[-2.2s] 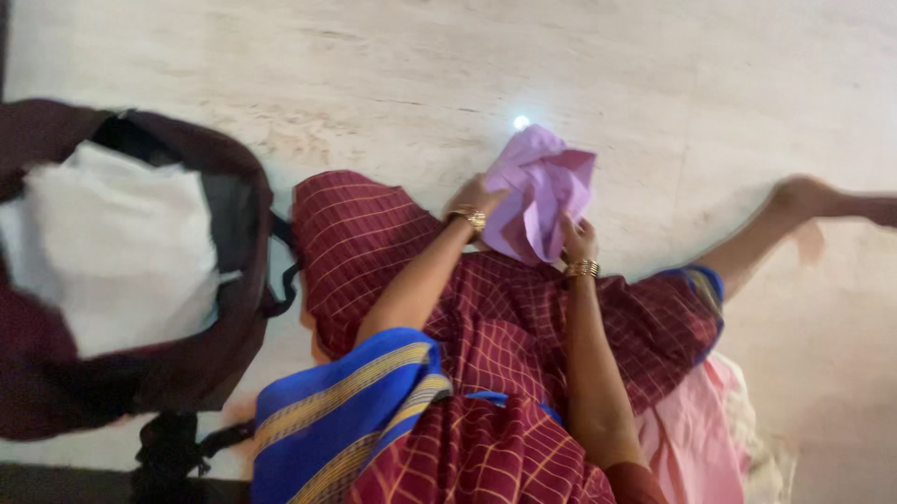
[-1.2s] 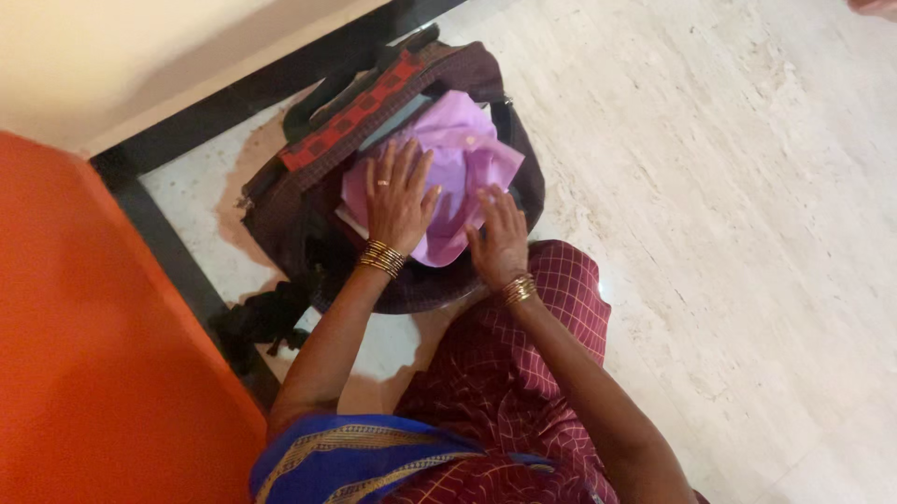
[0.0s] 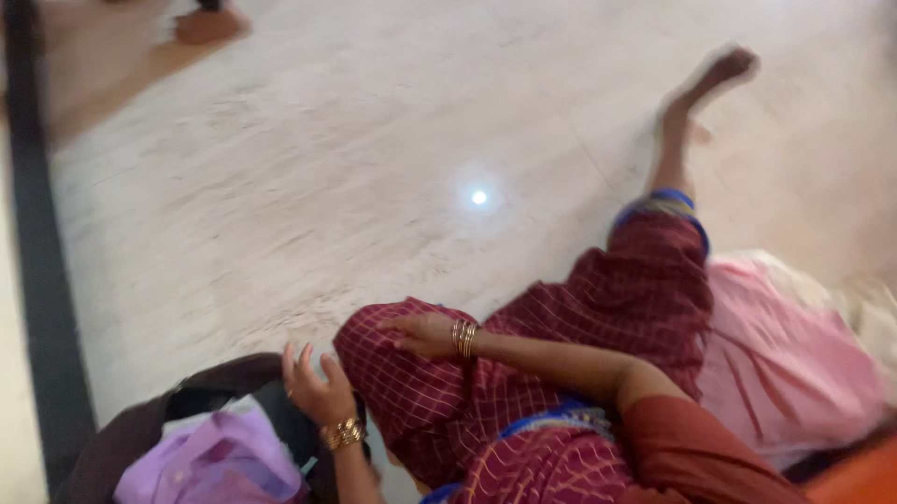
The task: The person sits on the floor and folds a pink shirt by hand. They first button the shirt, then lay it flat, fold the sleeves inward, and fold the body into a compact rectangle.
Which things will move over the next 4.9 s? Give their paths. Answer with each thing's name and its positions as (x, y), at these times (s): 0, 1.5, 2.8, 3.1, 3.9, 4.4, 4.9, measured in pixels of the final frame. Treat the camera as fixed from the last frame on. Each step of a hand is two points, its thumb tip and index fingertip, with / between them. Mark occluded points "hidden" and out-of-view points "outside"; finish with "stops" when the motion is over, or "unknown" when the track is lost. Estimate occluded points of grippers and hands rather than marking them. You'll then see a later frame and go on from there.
pink button-up shirt: (779, 364) (499, 282) (513, 307) (481, 309) (594, 259) (618, 269) (440, 219)
left hand: (323, 354)/(310, 344) (397, 272)/(384, 245) (347, 303)/(355, 283) (307, 309)/(309, 287) (342, 314)/(330, 298) (427, 209)/(460, 205) (182, 220)/(233, 196)
right hand: (394, 346)/(376, 327) (491, 200)/(474, 167) (523, 282)/(514, 271) (525, 276)/(520, 239) (713, 116)/(713, 112) (615, 151)/(625, 112) (499, 212)/(495, 148)

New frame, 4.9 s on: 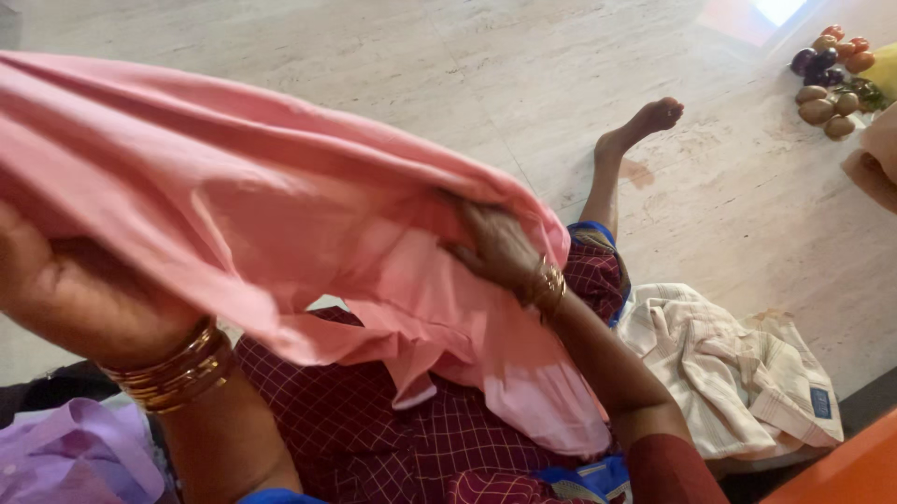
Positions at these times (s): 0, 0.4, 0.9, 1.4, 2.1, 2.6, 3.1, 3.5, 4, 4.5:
pink button-up shirt: (322, 217) (239, 213) (389, 277) (412, 265) (364, 271) (502, 180) (417, 225) (395, 238) (386, 224) (403, 221)
left hand: (106, 183)/(169, 173) (197, 209)/(223, 222) (460, 294)/(440, 261) (400, 204)/(394, 189) (433, 217)/(417, 181) (404, 271)/(377, 212) (404, 307)/(384, 299) (397, 317)/(388, 316) (395, 321)/(389, 311) (399, 322)/(399, 312)
right hand: (437, 244)/(445, 185) (424, 187)/(415, 150) (429, 224)/(425, 192) (470, 204)/(471, 168) (415, 259)/(430, 191) (510, 115)/(507, 64) (464, 180)/(466, 167) (438, 313)/(446, 305) (406, 270)/(409, 267) (484, 215)/(481, 218)

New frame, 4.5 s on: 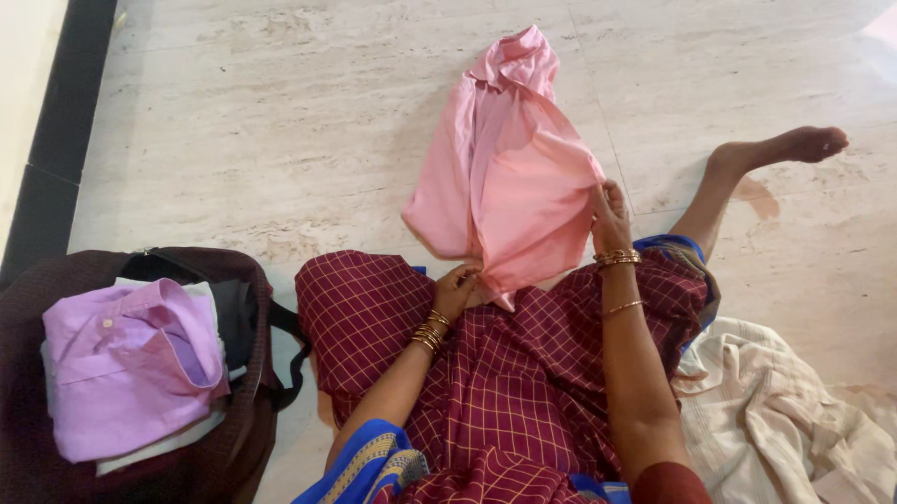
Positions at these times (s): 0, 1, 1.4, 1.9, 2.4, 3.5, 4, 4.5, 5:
pink button-up shirt: (505, 175) (528, 200) (511, 205) (509, 214) (511, 218) (477, 224) (481, 230) (479, 238) (482, 241)
left hand: (475, 276)/(476, 266) (365, 232)/(351, 230) (450, 248)/(445, 251) (378, 241)/(367, 240) (437, 264)/(433, 267) (444, 283)/(447, 286) (488, 340)/(479, 318) (498, 356)/(494, 331) (507, 363)/(501, 358)
right hand: (596, 188)/(592, 190) (674, 254)/(655, 236) (658, 275)/(647, 257) (712, 275)/(705, 265) (717, 267)/(711, 264) (480, 324)/(498, 335) (528, 352)/(527, 311) (514, 374)/(508, 363) (519, 336)/(518, 330)

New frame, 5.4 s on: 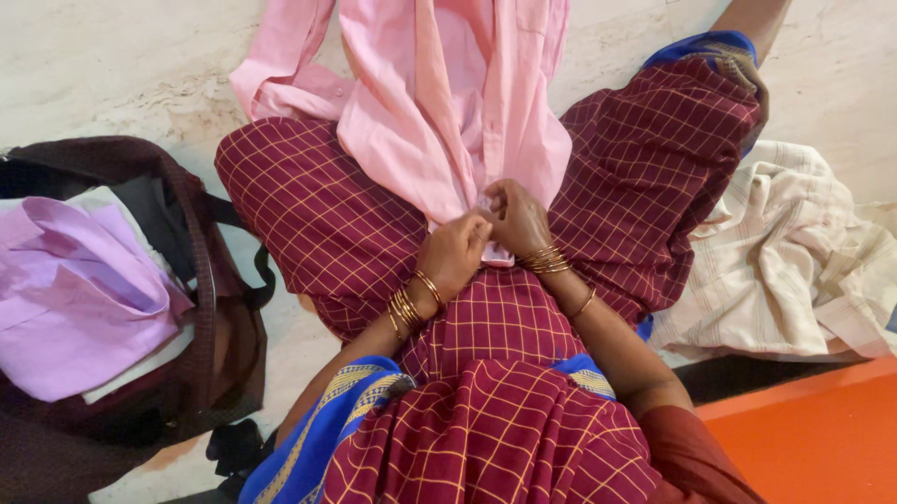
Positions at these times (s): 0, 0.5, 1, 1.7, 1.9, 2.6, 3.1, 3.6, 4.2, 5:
pink button-up shirt: (448, 91) (453, 91) (449, 93) (451, 80) (444, 44) (447, 28) (453, 31) (460, 40) (460, 32) (455, 83)
left hand: (489, 225)/(483, 225) (481, 211)/(475, 208) (485, 213)/(478, 205) (496, 211)/(480, 201) (484, 195)/(476, 191) (471, 179)/(475, 176) (475, 182)/(477, 178) (477, 179)/(475, 180) (475, 183)/(470, 175) (494, 211)/(486, 200)
right hand: (476, 212)/(492, 194) (485, 221)/(495, 196) (497, 212)/(492, 194) (493, 202)/(493, 204) (502, 190)/(505, 192) (489, 191)/(485, 188) (489, 193)/(489, 194) (483, 198)/(490, 190) (489, 191)/(490, 191) (501, 165)/(509, 149)

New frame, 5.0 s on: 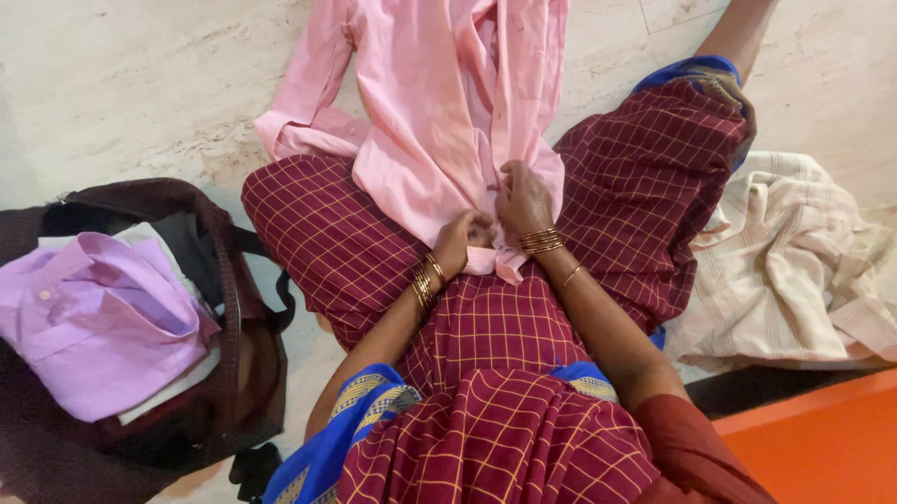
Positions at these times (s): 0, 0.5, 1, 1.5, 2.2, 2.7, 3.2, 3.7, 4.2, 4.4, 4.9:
left hand: (493, 228)/(486, 219) (465, 192)/(469, 190) (465, 190)/(472, 187) (471, 190)/(473, 187) (470, 197)/(472, 196) (473, 193)/(473, 200) (476, 194)/(474, 199) (477, 197)/(471, 208) (479, 197)/(474, 201) (475, 193)/(476, 195) (474, 192)/(472, 193)
right hand: (498, 185)/(504, 169) (506, 179)/(502, 176) (482, 192)/(480, 188) (483, 190)/(482, 186) (481, 191)/(479, 186) (482, 192)/(482, 187) (481, 208)/(486, 192) (482, 202)/(488, 196) (483, 200)/(489, 195) (478, 206)/(487, 194) (483, 200)/(485, 191)

